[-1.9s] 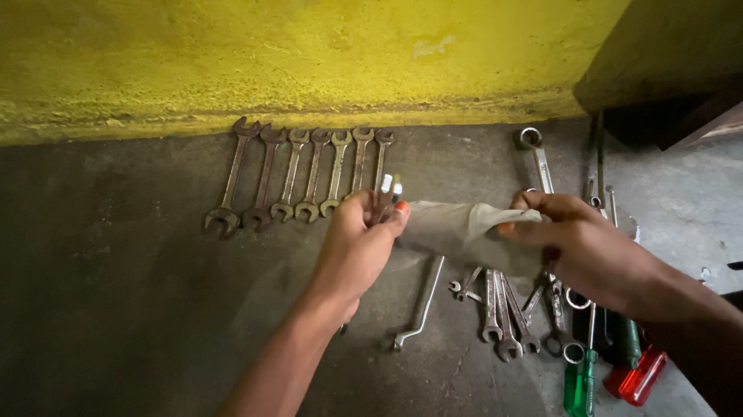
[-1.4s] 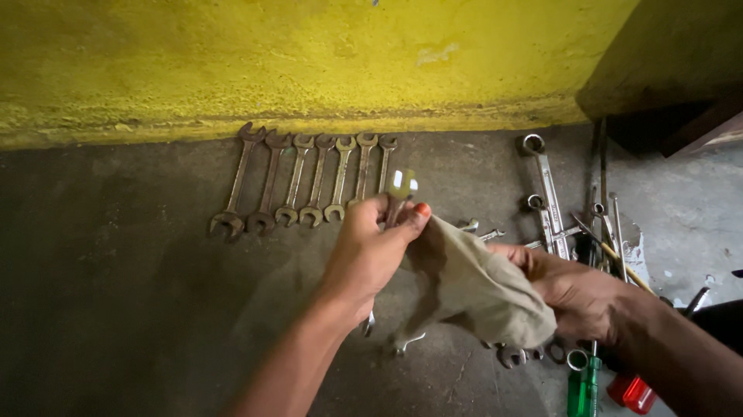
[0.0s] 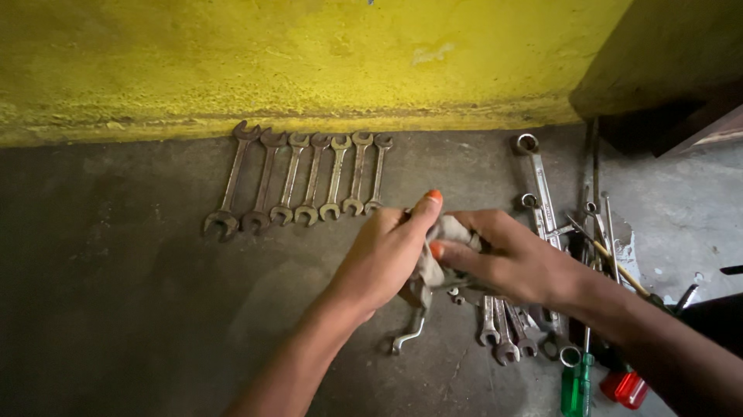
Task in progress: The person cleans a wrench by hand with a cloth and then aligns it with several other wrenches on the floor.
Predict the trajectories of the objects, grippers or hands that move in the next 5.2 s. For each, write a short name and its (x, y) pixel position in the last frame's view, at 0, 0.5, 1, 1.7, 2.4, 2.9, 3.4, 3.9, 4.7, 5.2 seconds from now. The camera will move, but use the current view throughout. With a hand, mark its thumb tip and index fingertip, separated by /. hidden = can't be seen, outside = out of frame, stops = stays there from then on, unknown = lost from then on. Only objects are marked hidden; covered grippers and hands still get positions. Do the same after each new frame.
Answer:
grey cleaning cloth: (443, 249) (476, 268) (506, 202) (493, 240) (487, 245) (484, 256) (485, 249) (467, 257) (481, 246) (489, 246)
shiny open-end wrench: (422, 232) (436, 241) (415, 215) (418, 224) (416, 227) (419, 230) (415, 231) (398, 231) (413, 225) (412, 229)
left hand: (431, 201)/(433, 258) (401, 189)/(403, 240) (351, 190)/(368, 224) (352, 196)/(364, 242) (354, 199)/(370, 238) (349, 196)/(364, 237) (355, 202)/(370, 238) (332, 200)/(347, 234) (346, 195)/(363, 231) (350, 206)/(367, 245)
right hand: (439, 251)/(443, 274) (486, 277)/(470, 276) (542, 186)/(521, 186) (482, 206)/(478, 229) (477, 207)/(465, 224) (481, 245)/(466, 231) (481, 220)/(467, 234) (470, 244)/(463, 240) (491, 236)/(471, 214) (495, 222)/(491, 214)

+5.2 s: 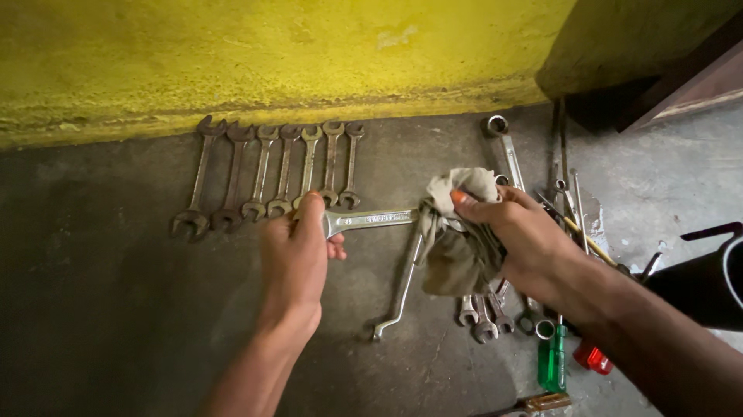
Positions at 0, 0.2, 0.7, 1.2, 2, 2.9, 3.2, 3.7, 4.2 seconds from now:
grey cleaning cloth: (460, 229) (459, 234) (470, 230) (474, 214) (434, 207) (410, 218) stops
shiny open-end wrench: (381, 218) (388, 215) (390, 226) (389, 221) (372, 139) (363, 155) stops
left hand: (315, 198)/(335, 237) (325, 194)/(346, 233) (361, 230)/(355, 255) (339, 240)/(345, 236) (394, 170)/(401, 180) (352, 216)/(354, 177) (354, 214)/(355, 175) stops
right hand: (463, 205)/(461, 197) (466, 210)/(456, 203) (483, 213)/(484, 202) (488, 215)/(471, 204) (397, 167)/(394, 167) (378, 188)/(378, 186) (370, 197)/(382, 187) (370, 198)/(377, 175) (370, 198)/(377, 175)

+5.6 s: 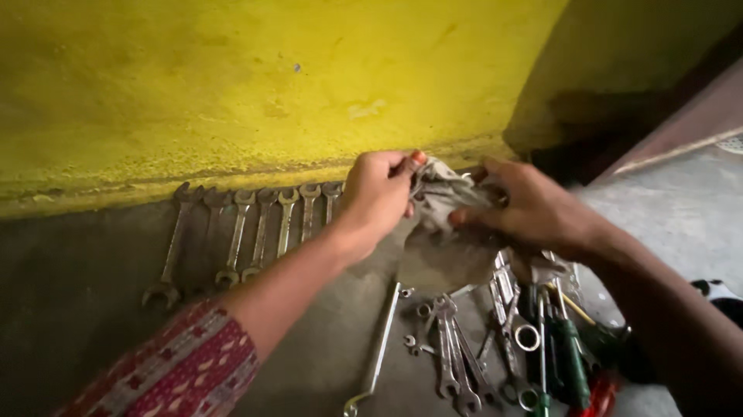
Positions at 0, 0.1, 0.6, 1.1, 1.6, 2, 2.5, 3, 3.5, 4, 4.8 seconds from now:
grey cleaning cloth: (447, 208) (477, 211) (602, 190) (602, 201) (591, 207) (573, 214) (573, 219) (559, 210) (603, 191) (491, 204) (420, 314)
steel open-end wrench: (456, 359) (456, 359) (456, 359) (456, 359) (456, 359) (444, 355) (440, 341) (448, 337) (385, 240) (368, 236) (363, 296)
short silver open-end wrench: (445, 353) (445, 353) (450, 375) (431, 350) (422, 343) (415, 338) stops
left hand: (417, 163)/(428, 176) (411, 163)/(421, 185) (441, 351)/(454, 339) (418, 334)/(430, 298) (397, 304)/(407, 293) (415, 319)/(438, 299) (417, 295)/(426, 286) (422, 303)/(422, 296) (355, 222)/(363, 235) (326, 248)/(336, 260) (344, 262)/(332, 294)
right hand: (458, 217)/(473, 201) (491, 194)/(500, 200) (630, 169)/(635, 146) (622, 176)/(599, 179) (593, 194)/(579, 192) (585, 196)/(575, 182) (583, 199)/(576, 190) (584, 185)/(562, 195) (647, 136)/(586, 156) (522, 170)/(493, 160) (421, 307)/(441, 305)

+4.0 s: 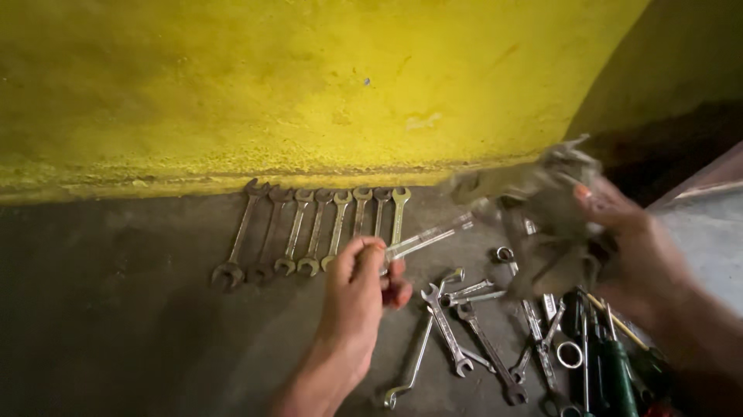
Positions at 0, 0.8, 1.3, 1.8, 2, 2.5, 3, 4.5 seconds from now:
grey cleaning cloth: (540, 220) (461, 322) (470, 308) (479, 337) (472, 313) (452, 311) (519, 323) (487, 285)
steel open-end wrench: (424, 240) (400, 293) (397, 295) (404, 295) (406, 292) (376, 272) (391, 276) (451, 298)
offset ring spanner: (424, 338) (424, 338) (424, 338) (424, 338) (424, 338) (418, 353) (514, 381) (544, 380)
long thin ring spanner: (485, 297) (485, 297) (485, 297) (485, 297) (485, 297) (485, 297) (558, 263) (603, 265)
large chrome ring spanner: (533, 324) (533, 324) (533, 324) (533, 324) (533, 324) (533, 324) (532, 290) hidden
left hand: (379, 249)/(387, 261) (394, 263)/(381, 292) (384, 262)/(379, 290) (388, 267)/(384, 294) (392, 264)/(388, 291) (355, 247)/(341, 283) (365, 252)/(354, 286) (421, 265)/(419, 286)
right hand: (574, 189)/(544, 178) (463, 314)/(481, 315) (466, 301)/(457, 300) (472, 275)/(479, 290) (491, 251)/(466, 283) (447, 338)/(406, 321) (517, 350)/(511, 344) (469, 303)/(475, 247)

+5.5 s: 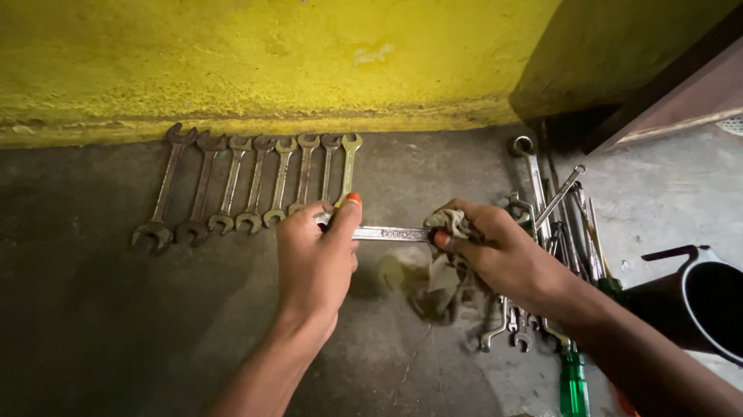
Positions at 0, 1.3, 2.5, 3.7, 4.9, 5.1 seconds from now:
grey cleaning cloth: (447, 269) (463, 275) (430, 265) (433, 292) (370, 209) (355, 215)
steel open-end wrench: (389, 234) (385, 235) (369, 234) (374, 221) (355, 237) (352, 245)
left hand: (357, 199)/(350, 236) (350, 209)/(347, 234) (332, 204)/(332, 231) (337, 199)/(346, 219) (357, 241)/(362, 243) (366, 245)/(365, 246)
right hand: (437, 239)/(437, 236) (446, 234)/(445, 254) (437, 244)/(419, 219) (429, 235)/(422, 248) (382, 232)/(359, 177) (374, 250)/(348, 205)

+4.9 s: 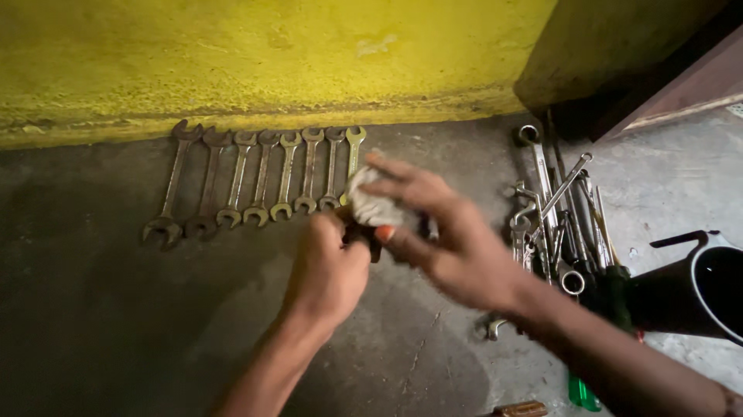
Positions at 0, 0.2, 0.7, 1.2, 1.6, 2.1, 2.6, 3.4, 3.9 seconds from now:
grey cleaning cloth: (377, 203) (362, 209) (420, 261) (427, 210) (432, 234) (440, 221) (413, 249) (448, 224) (410, 228)
steel open-end wrench: (362, 232) (359, 240) (399, 247) (352, 230) (371, 238) (341, 213) (388, 230) (381, 240) (386, 249)
left hand: (364, 236)/(369, 238) (373, 240)/(372, 241) (399, 258)/(397, 267) (367, 231)/(363, 244) (399, 248)/(401, 262) (362, 213)/(354, 237) (412, 235)/(400, 250) (382, 243)/(380, 261) (374, 270)/(373, 281)
right hand: (389, 226)/(366, 171) (381, 244)/(355, 199) (393, 194)/(394, 212) (455, 186)/(434, 209) (467, 174)/(447, 213) (495, 184)/(482, 208) (421, 261)/(406, 234) (457, 218)/(438, 206) (424, 230)/(419, 230)

